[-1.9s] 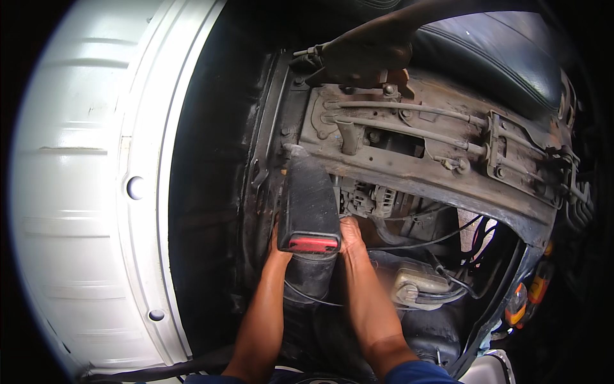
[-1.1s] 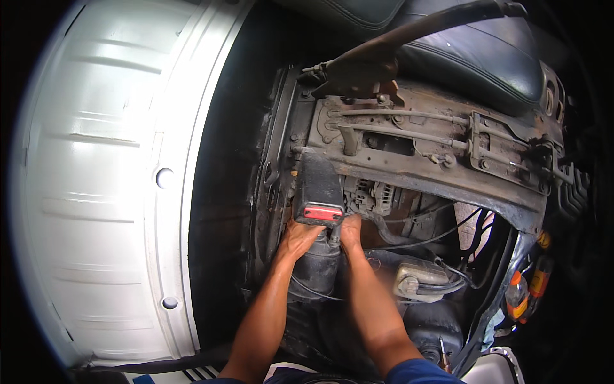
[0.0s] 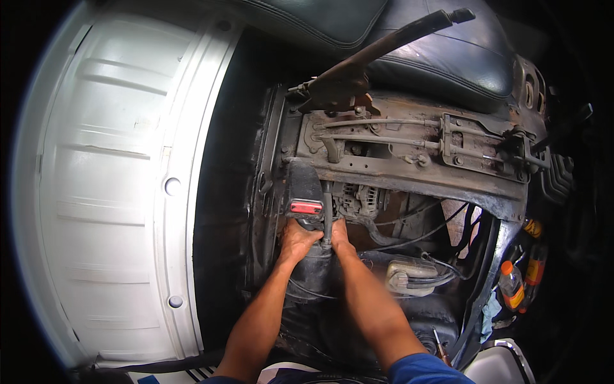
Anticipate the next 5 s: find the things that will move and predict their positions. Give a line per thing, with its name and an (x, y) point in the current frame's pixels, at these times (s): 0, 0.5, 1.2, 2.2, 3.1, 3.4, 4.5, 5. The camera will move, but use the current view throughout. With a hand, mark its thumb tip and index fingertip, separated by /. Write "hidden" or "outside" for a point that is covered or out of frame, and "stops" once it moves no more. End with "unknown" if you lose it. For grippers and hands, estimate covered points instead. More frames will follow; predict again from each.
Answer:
black ribbed rubber hose: hidden (314, 214) (316, 212) (311, 220) (298, 209) (295, 208) (297, 214) (295, 251)
left hand: (321, 236)/(301, 217) (325, 232)/(296, 205) (327, 229)/(305, 211) (311, 219)/(296, 209) (307, 213)/(284, 201) (305, 208)/(293, 197) (307, 210)/(293, 203) (314, 256)/(282, 231)
right hand: (323, 215)/(329, 212) (320, 214)/(326, 204) (321, 221)/(321, 214) (329, 229)/(331, 226) (363, 241)/(362, 234) (359, 244)/(359, 236) (358, 246)/(357, 237) (363, 242)/(360, 234)

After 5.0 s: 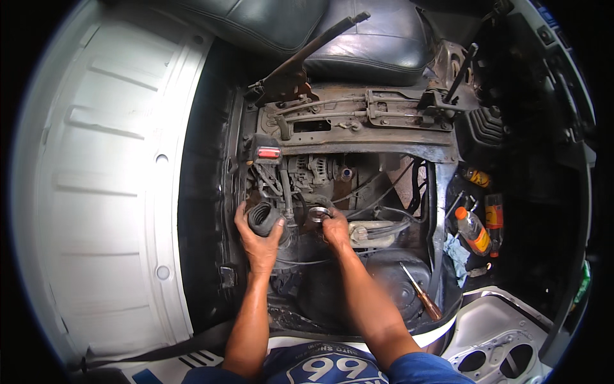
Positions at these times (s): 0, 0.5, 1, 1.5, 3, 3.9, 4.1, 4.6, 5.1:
black ribbed rubber hose: (264, 220) (287, 252) (258, 244) (262, 266) (321, 277) (325, 303) (320, 305) (308, 344) (310, 362)
metal hose clamp: (318, 214) hidden hidden hidden (324, 326) (339, 334) (339, 334) (338, 333) (316, 348)
left hand: (281, 222)/(250, 204) (286, 243)/(274, 235) (239, 235)/(245, 228) (233, 256)/(251, 248) (292, 272)/(312, 258) (292, 289)/(324, 284) (300, 301)/(311, 279) (300, 345)/(321, 321) (304, 352)/(323, 334)
right hand: (323, 216)/(319, 211) (306, 235)/(305, 226) (309, 250)/(311, 249) (326, 239)/(326, 235) (327, 321)/(333, 320) (329, 331)/(354, 311) (323, 335)/(347, 304) (351, 348)/(353, 323) (329, 368)/(319, 350)

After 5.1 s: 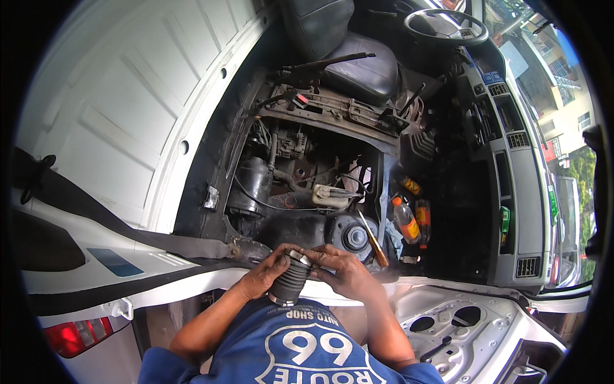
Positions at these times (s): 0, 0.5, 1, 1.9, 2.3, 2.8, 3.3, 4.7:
black ribbed rubber hose: (289, 280) (281, 280) (282, 274) (288, 262) (269, 258) (264, 263) (266, 268) (271, 261)
metal hose clamp: (299, 257) (292, 255) (295, 248) (298, 237) (274, 232) (270, 236) (273, 247) (277, 241)
cigarette: hidden hidden hidden hidden (356, 220) (329, 215) hidden hidden
left hand: (289, 258)/(300, 252) (283, 247)/(284, 254) (286, 240)/(301, 251) (291, 229)/(304, 239) (268, 229)/(283, 231) (264, 232)/(276, 234) (269, 240)/(279, 246) (270, 235)/(281, 241)
right hand: (312, 278)/(305, 254) (305, 266)/(310, 259) (320, 259)/(327, 252) (458, 357)/(474, 319) (355, 225)/(355, 216) (329, 236)/(325, 230) (339, 237)/(338, 226) (373, 207)/(373, 208)

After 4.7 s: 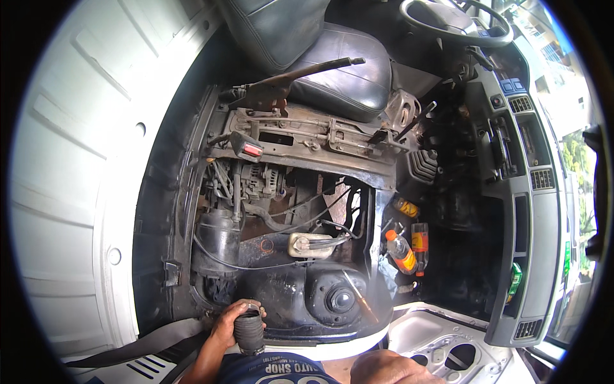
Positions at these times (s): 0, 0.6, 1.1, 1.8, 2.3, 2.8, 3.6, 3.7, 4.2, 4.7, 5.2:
black ribbed rubber hose: (248, 331) (245, 335) (246, 334) (249, 331) (249, 331) (250, 333) (236, 332) (236, 330) (233, 332) (240, 328) (245, 333)
cigarette: hidden (362, 265) (351, 252) (336, 234) (360, 203) hidden hidden hidden hidden hidden hidden
steel socket extension bar: hidden hidden hidden hidden hidden hidden (400, 232) (400, 232) (406, 233) (414, 235) (425, 236)
left hand: (244, 305)/(258, 306) (243, 309)/(255, 311) (243, 307)/(255, 309) (247, 306)/(258, 308) (247, 307)/(259, 307) (249, 309)/(261, 309) (228, 303)/(245, 302) (226, 302)/(244, 301) (224, 303)/(241, 303) (224, 303)/(242, 300) (240, 310)/(253, 301)
right hand: outside (358, 274)/(365, 254) unknown

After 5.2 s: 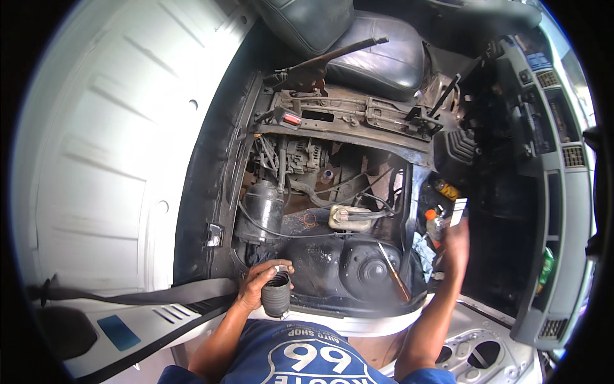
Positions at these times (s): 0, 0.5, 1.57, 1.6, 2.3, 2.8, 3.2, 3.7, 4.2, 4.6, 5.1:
black ribbed rubber hose: (275, 295) (264, 304) (284, 303) (284, 302) (319, 319) (311, 329) (305, 329) (304, 338) (277, 338) (296, 316) (301, 318)
metal hose clamp: (281, 269) (265, 296) (286, 291) (287, 291) (321, 289) (323, 298) (321, 298) (312, 309) (314, 315) (331, 295) hidden
steel socket extension bar: (459, 212) (304, 310) (308, 303) (310, 303) (332, 308) (329, 329) (342, 326) (351, 331) (359, 348) (367, 293) (344, 297)
left hand: (273, 270)/(288, 264) (276, 307)/(275, 285) (297, 301)/(294, 286) (298, 299)/(295, 286) (332, 298)/(330, 277) (333, 307)/(341, 285) (331, 310)/(334, 282) (326, 317)/(328, 287) (307, 314)/(326, 311) (328, 295)/(335, 296) (334, 315)/(336, 315)
right hand: (447, 222)/(444, 228) (328, 321)/(328, 306) (332, 309)/(334, 302) (332, 307)/(334, 301) (429, 277)/(417, 254) (438, 281)/(427, 260) (437, 278)/(419, 268) (427, 264)/(389, 288) (418, 259)/(388, 293) (385, 262)/(369, 259) (354, 280)/(345, 280)

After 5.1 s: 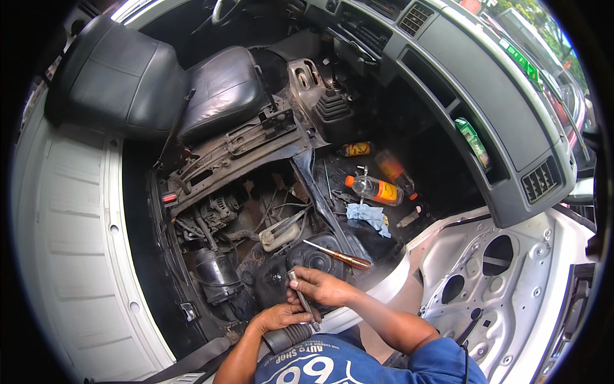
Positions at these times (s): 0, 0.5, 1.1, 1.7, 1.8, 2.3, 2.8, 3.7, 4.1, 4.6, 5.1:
black ribbed rubber hose: (287, 337) (282, 336) (283, 339) (286, 344) (286, 345) (284, 349) (282, 348) (276, 345) stops
steel socket extension bar: (303, 300) (291, 303) (283, 304) (285, 304) (279, 303) (269, 308) (268, 308) (249, 318) (256, 312) (255, 324) (257, 317)
ratchet wrench: hidden hidden (363, 180) (331, 265) (308, 293) (298, 321) (300, 314) (338, 282) (301, 298) (282, 282) (326, 251)
clear bottle with orange cap and orange-yellow label: (375, 190) (381, 190) (404, 200) stops
left hand: (310, 319)/(318, 318) (300, 320)/(306, 321) (298, 321)/(303, 320) (302, 318)/(312, 311) (296, 315)/(306, 306) (288, 323)/(297, 314) (286, 320)/(295, 313) (262, 328)/(276, 314) (270, 330)/(282, 317) (269, 338)/(280, 327) (266, 333)/(279, 323)
right hand: (292, 283)/(292, 287) (365, 191)/(365, 173) (364, 190)/(368, 188) (328, 249)/(318, 258) (311, 289)/(301, 288) (294, 320)/(295, 316) (288, 328)/(292, 315) (335, 291)/(340, 276) (287, 284)/(286, 283) (282, 286)/(277, 276) (315, 261)/(320, 243)

